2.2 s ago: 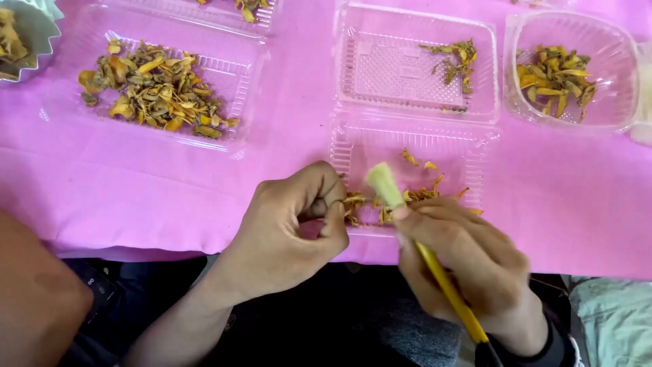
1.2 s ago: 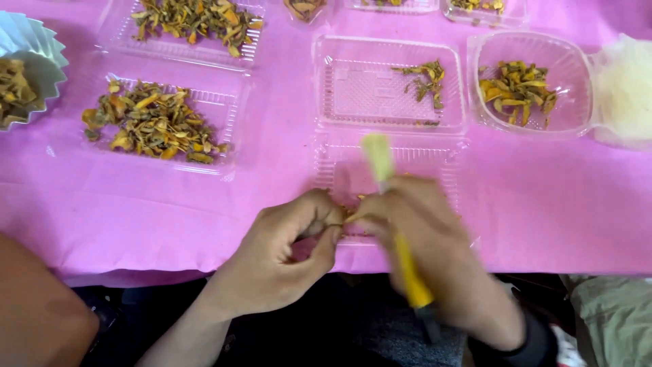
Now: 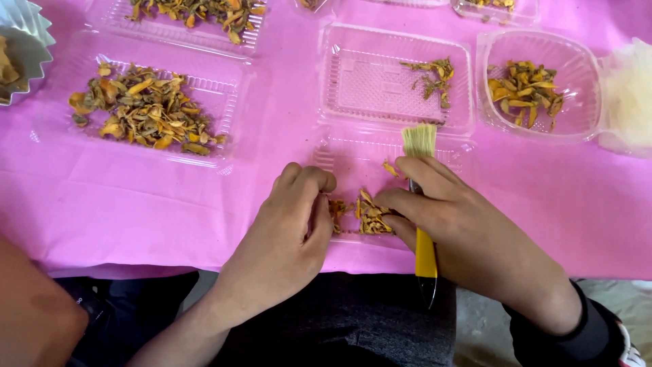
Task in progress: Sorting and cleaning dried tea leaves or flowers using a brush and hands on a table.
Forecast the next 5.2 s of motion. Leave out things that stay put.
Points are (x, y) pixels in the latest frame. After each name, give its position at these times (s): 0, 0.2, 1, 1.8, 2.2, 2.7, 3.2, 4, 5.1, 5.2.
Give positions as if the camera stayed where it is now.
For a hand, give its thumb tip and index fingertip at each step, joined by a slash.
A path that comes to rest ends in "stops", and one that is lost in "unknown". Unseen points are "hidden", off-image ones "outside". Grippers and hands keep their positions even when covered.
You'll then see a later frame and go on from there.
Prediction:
yellow-handled paintbrush: (424, 219) (420, 220) (407, 221) (411, 228) (424, 236) (449, 276) (456, 287) (457, 288) (405, 228) (405, 229)
dried orange flower piece: hidden hidden hidden (352, 213) (344, 210) (336, 214) (343, 211) stops
left hand: (325, 206)/(335, 194) (328, 207)/(337, 200) (332, 210)/(338, 204) (343, 224)/(347, 227) (333, 218)/(333, 226) (333, 222)/(342, 224) (336, 216)/(338, 228) (332, 216)/(342, 224) (333, 217)/(335, 225) (335, 217)/(338, 221)
right hand: (381, 219)/(383, 219) (381, 215)/(384, 218) (379, 214)/(374, 215) (365, 216)/(361, 213) (384, 219)/(377, 170) (406, 254)/(390, 235) (443, 293)/(412, 244) (424, 264)/(397, 248) (348, 208)/(357, 220) (348, 209)/(357, 216)

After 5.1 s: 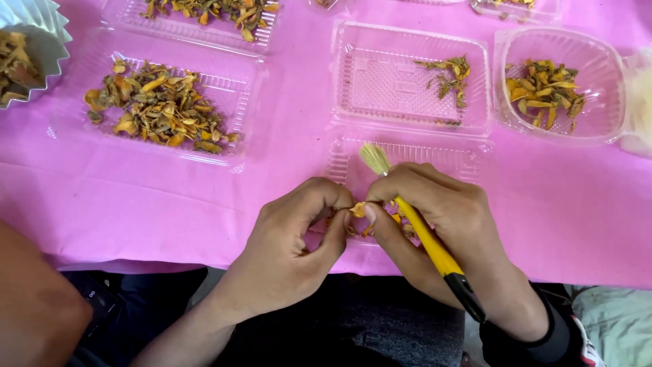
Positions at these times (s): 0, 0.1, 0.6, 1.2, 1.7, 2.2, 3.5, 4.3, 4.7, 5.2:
yellow-handled paintbrush: (422, 229) (421, 230) (457, 284) (492, 284) (396, 255) (422, 244) (436, 210) (431, 236) (434, 236) (418, 243)
dried orange flower piece: (358, 210) (358, 211) (357, 214) (357, 217) (353, 219) (372, 218) hidden hidden hidden hidden
left hand: (347, 216)/(349, 225) (349, 217)/(352, 221) (342, 231)/(351, 228) (344, 230)/(348, 236) (338, 227)/(347, 233) (347, 221)/(356, 232) (348, 215)/(350, 220) (356, 225)/(357, 234) (347, 226)/(349, 236) (338, 229)/(326, 243)
right hand: (363, 208)/(372, 220) (364, 209)/(372, 216) (408, 267)/(393, 248) (431, 285)/(423, 257) (360, 233)/(353, 210) (374, 236)/(375, 215) (396, 207)/(398, 199) (370, 211)/(376, 211) (377, 213)/(381, 208) (362, 222)/(370, 219)

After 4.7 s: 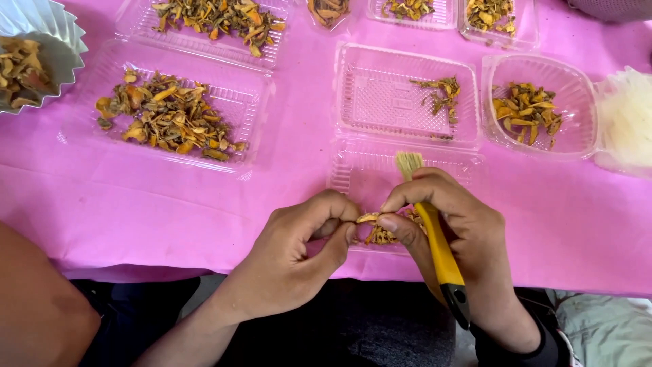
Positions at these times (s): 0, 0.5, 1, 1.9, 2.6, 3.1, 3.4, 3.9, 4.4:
yellow-handled paintbrush: (435, 240) (420, 246) (442, 307) (448, 301) (399, 248) (448, 299) (442, 301) (420, 309) (427, 258)
slender dried yellow flower piece: (368, 217) (357, 223) (356, 222) (354, 219) (350, 228) (354, 221) (352, 221) (351, 226) (380, 229)
left hand: (353, 231)/(355, 239) (343, 233)/(334, 246) (345, 237)/(334, 245) (338, 233)/(332, 243) (339, 233)/(330, 249) (341, 230)/(321, 250) (337, 229)/(320, 252) (335, 232)/(318, 255) (356, 232)/(352, 248)
right hand: (382, 218)/(386, 213) (367, 227)/(375, 223) (405, 290)/(390, 279) (421, 263)/(413, 255) (364, 233)/(365, 221) (457, 302)/(434, 252) (444, 290)/(425, 251) (392, 304)/(378, 263) (394, 239)/(383, 234)

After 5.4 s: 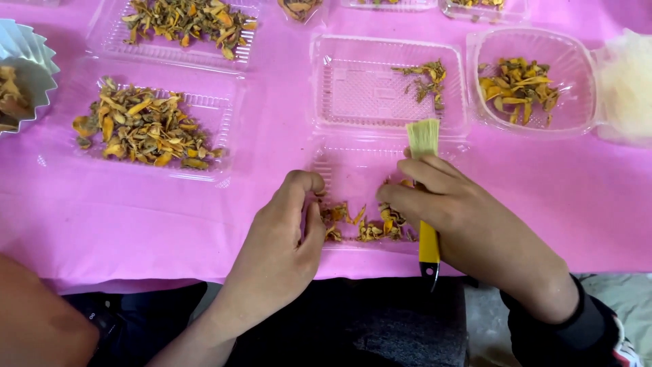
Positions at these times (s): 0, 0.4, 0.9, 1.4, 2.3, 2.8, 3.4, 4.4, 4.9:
yellow-handled paintbrush: (428, 206) (430, 215) (406, 223) (410, 265) (396, 314) (381, 251) (419, 285) (416, 292) (390, 263)
dried yellow flower piece: hidden hidden (353, 220) (336, 219) (331, 219) (333, 227) (339, 226) (343, 234) (452, 148)
left hand: (317, 208)/(325, 198) (340, 230)/(342, 224) (344, 233)/(337, 236) (326, 228)/(321, 239) (325, 226)/(322, 241) (325, 231)/(323, 250) (329, 234)/(320, 251) (333, 239)/(324, 259) (340, 250)/(337, 258)
right hand: (413, 203)/(391, 210) (384, 208)/(385, 208) (367, 214)/(369, 228) (387, 278)/(378, 204) (365, 322)/(364, 279) (336, 234)/(347, 232) (400, 262)/(408, 232) (375, 275)/(377, 259) (358, 240)/(354, 228)

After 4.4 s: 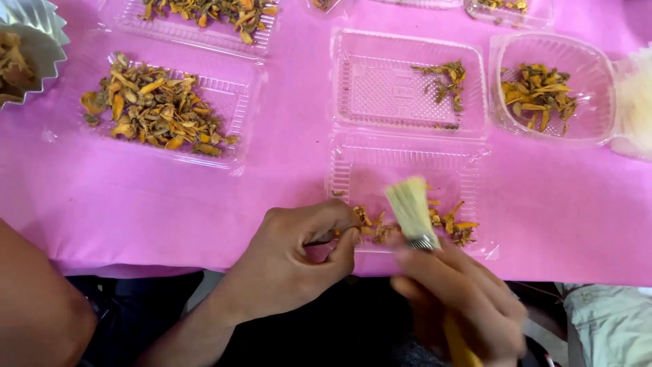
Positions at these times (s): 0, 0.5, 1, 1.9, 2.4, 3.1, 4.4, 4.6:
yellow-handled paintbrush: (443, 294) (414, 262) (647, 97) (420, 232) (421, 233) (466, 233) (437, 232) (443, 227)
dried yellow flower piece: (366, 230) (480, 150) (590, 74) hidden hidden hidden hidden hidden
left hand: (354, 235)/(345, 255) (361, 246)/(360, 254) (344, 209)/(346, 205) (353, 221)/(356, 215) (358, 234)/(347, 246) (348, 214)/(350, 210) (360, 226)/(362, 226) (367, 234)/(366, 234)
right hand: (400, 274)/(403, 257) (381, 237)/(378, 225) (611, 60)/(610, 66) (382, 224)/(372, 220) (382, 219)/(376, 210) (427, 239)/(405, 212) (404, 238)/(393, 232) (405, 234)/(394, 220)

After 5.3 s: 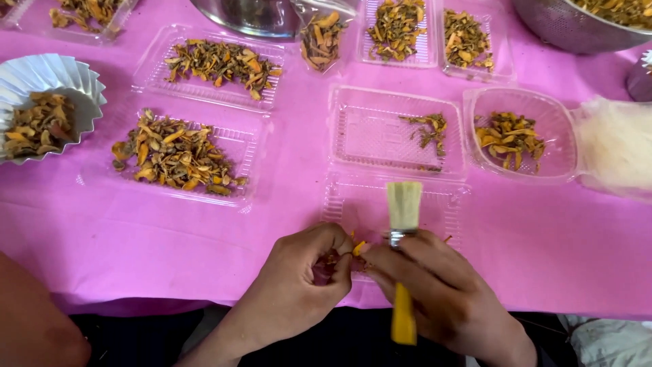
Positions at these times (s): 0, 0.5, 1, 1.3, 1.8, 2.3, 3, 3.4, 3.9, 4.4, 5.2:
yellow-handled paintbrush: (402, 277) (405, 322) (425, 313) (423, 312) (439, 323) (395, 276) (425, 312) (425, 318) (383, 281) (396, 275) (422, 319)
bright orange dried flower bud: (359, 248) (351, 234) (354, 243) (354, 243) (352, 245) (350, 260) (352, 249) (347, 247) (339, 258) (355, 251) hidden
left hand: (348, 269)/(344, 271) (340, 266)/(340, 272) (342, 261)/(337, 269) (341, 261)/(338, 269) (338, 262)/(337, 267) (343, 261)/(347, 269) (341, 258)/(342, 257) (334, 260)/(337, 259) (333, 268)/(326, 273) (347, 259)/(350, 262) (340, 260)/(352, 264)
right hand: (379, 280)/(365, 253) (395, 313)/(385, 281) (435, 304)/(425, 275) (425, 297)/(423, 270) (435, 309)/(415, 285) (358, 263)/(359, 256) (410, 307)/(393, 273) (406, 292)/(387, 277) (341, 273)/(342, 254) (363, 260)/(356, 246) (394, 312)/(386, 283)

